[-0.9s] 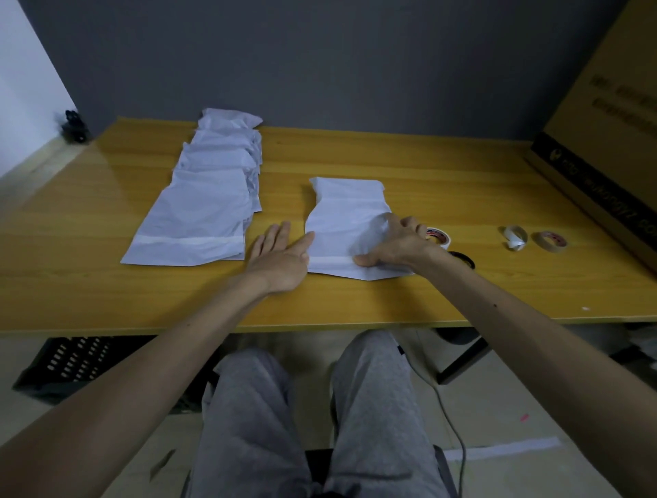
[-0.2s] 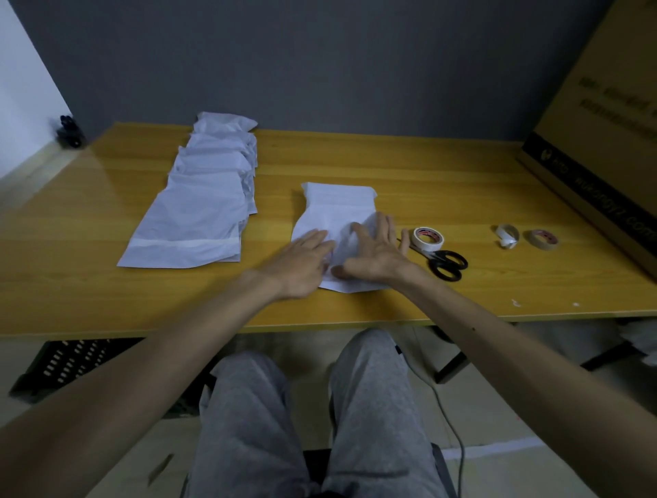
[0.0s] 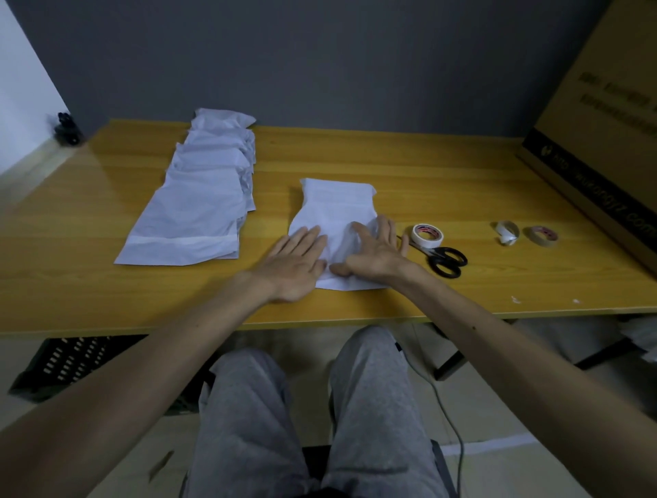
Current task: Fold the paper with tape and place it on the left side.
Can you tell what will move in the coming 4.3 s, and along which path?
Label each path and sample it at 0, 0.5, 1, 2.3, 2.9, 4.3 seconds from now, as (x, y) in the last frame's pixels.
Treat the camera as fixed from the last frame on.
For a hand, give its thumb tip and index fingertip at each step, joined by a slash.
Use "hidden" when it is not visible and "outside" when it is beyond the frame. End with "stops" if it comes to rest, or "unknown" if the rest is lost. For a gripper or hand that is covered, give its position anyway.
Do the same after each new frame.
white taped paper bag: (335, 232) (338, 232) (337, 234) (326, 240) (326, 240) (212, 233)
left hand: (323, 258)/(325, 234) (321, 257)/(324, 232) (320, 259)/(322, 235) (350, 269)/(355, 244) (353, 270)/(357, 243) (192, 190)/(188, 189)
right hand: (330, 266)/(354, 219) (347, 266)/(375, 217) (366, 269)/(390, 220) (363, 278)/(384, 229) (381, 279)/(380, 232) (238, 193)/(250, 191)

